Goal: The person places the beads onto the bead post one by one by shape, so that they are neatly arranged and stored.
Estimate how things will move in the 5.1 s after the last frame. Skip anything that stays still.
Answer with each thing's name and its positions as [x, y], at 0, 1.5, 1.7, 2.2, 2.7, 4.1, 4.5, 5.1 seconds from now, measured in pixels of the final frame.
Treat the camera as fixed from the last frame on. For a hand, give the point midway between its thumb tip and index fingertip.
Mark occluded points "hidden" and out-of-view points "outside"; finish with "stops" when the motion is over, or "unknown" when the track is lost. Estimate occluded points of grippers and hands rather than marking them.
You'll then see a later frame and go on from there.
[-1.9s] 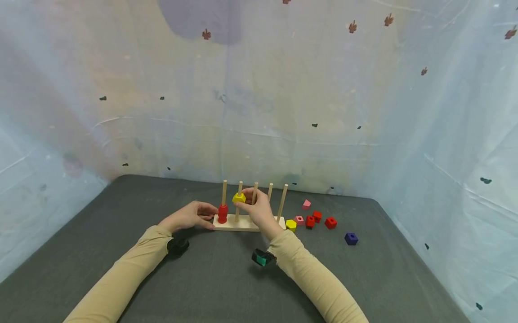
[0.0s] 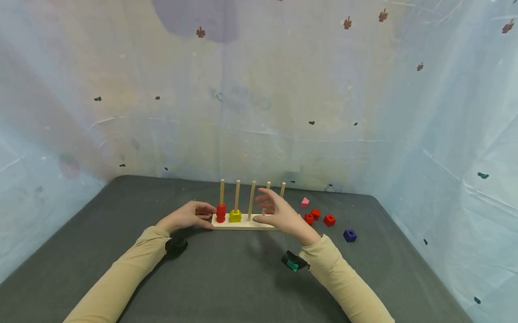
yellow pentagon bead: [289, 224] [289, 224] [289, 224] [289, 224] [289, 224] [291, 228] [292, 225] [290, 192]
right hand: [252, 203] [289, 202] [286, 206] [284, 214] [285, 219] [286, 230] [288, 226] [286, 193]

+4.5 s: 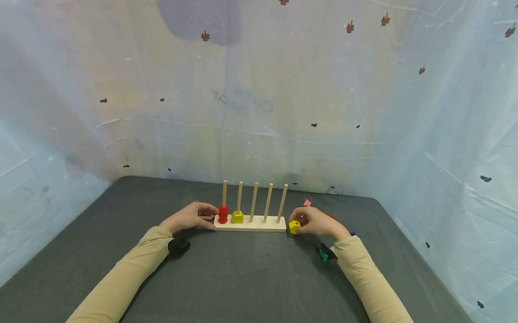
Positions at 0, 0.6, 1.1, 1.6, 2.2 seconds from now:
yellow pentagon bead: [295, 227] [292, 193] [273, 178] [252, 173] [244, 175]
right hand: [290, 228] [288, 195] [270, 177] [248, 173] [241, 174]

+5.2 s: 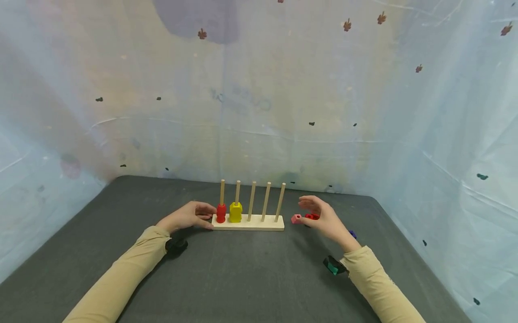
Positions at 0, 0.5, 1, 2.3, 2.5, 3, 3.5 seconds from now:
red polygon bead: [309, 218] [309, 218] [308, 221] [305, 206] [301, 195] [286, 167] [265, 165]
right hand: [296, 209] [302, 216] [305, 221] [302, 207] [297, 196] [283, 167] [264, 164]

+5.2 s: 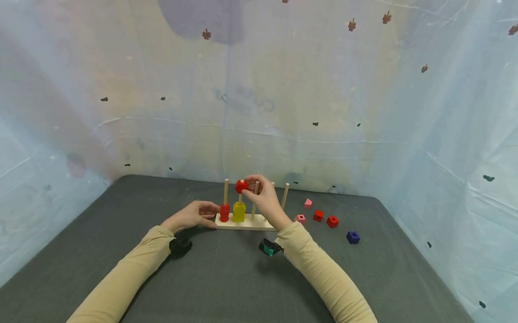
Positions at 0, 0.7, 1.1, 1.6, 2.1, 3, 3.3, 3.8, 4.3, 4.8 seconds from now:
red polygon bead: [242, 187] [240, 200] stops
right hand: [239, 186] [239, 199] [246, 200] [268, 202] [301, 184] [311, 196] [305, 202] [298, 213] [296, 221] [297, 220]

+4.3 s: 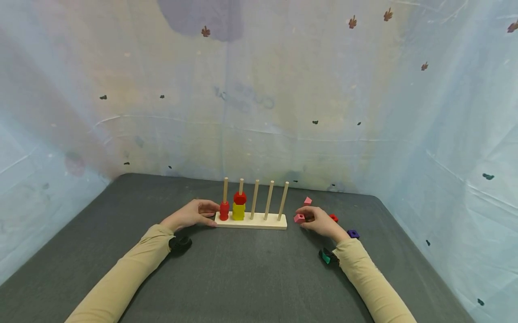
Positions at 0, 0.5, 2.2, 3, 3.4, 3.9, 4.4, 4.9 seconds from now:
pink triangle bead: [299, 218] [300, 219] [260, 177] [256, 186] [254, 200] [253, 212] [252, 216] [252, 216]
right hand: [296, 219] [297, 219] [256, 177] [254, 186] [252, 200] [251, 212] [251, 215] [257, 213]

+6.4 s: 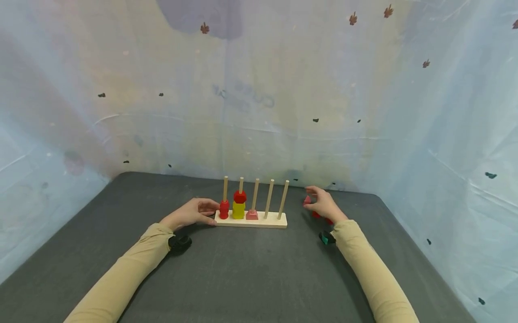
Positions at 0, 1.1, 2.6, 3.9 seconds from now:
pink triangle bead: [308, 200] [298, 208] [301, 182] [259, 173]
right hand: [302, 197] [295, 207] [298, 182] [259, 173]

